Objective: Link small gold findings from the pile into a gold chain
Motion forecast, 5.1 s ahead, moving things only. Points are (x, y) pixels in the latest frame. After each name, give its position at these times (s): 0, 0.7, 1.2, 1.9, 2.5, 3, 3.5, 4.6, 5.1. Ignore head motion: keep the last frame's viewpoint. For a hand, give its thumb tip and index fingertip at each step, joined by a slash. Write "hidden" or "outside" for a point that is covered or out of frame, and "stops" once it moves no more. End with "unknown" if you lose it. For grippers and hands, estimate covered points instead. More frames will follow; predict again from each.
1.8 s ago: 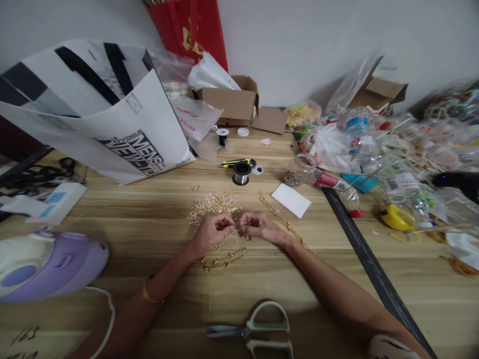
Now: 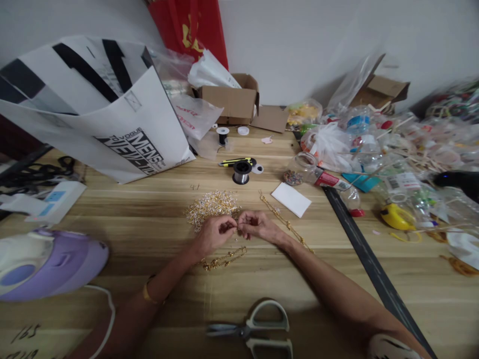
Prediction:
right hand: (237, 229)/(240, 228) (237, 231)/(240, 231) (238, 232)/(240, 231) (238, 232)/(240, 231) (239, 228)/(242, 229) (240, 233)/(240, 230) (247, 227)/(246, 227) stops

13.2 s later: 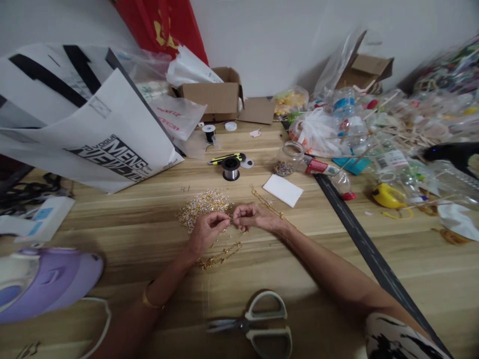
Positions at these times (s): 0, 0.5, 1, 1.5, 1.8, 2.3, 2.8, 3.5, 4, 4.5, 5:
left hand: (230, 222)/(230, 222) (230, 223)/(231, 224) (232, 225)/(232, 225) (231, 225)/(234, 226) (231, 225)/(234, 227) (233, 224)/(234, 230) (232, 225)/(233, 230) (232, 222)/(231, 227) (233, 223)/(233, 228) (228, 221)/(228, 225) (228, 227)/(225, 231)

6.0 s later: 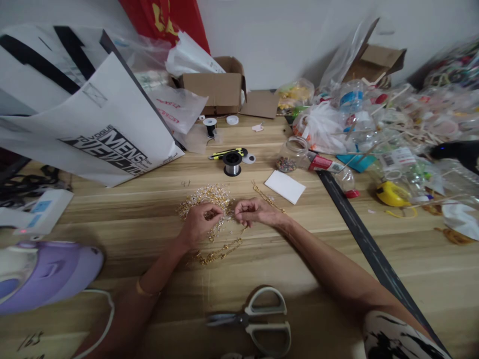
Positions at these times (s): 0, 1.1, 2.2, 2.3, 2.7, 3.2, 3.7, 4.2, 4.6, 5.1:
left hand: (222, 214)/(222, 216) (228, 220)/(224, 225) (225, 217)/(224, 222) (224, 217)/(224, 220) (222, 215)/(225, 213) (222, 213)/(222, 213) (222, 211)/(221, 213) (222, 215)/(223, 214) (216, 215)/(217, 219) (218, 220)/(213, 227)

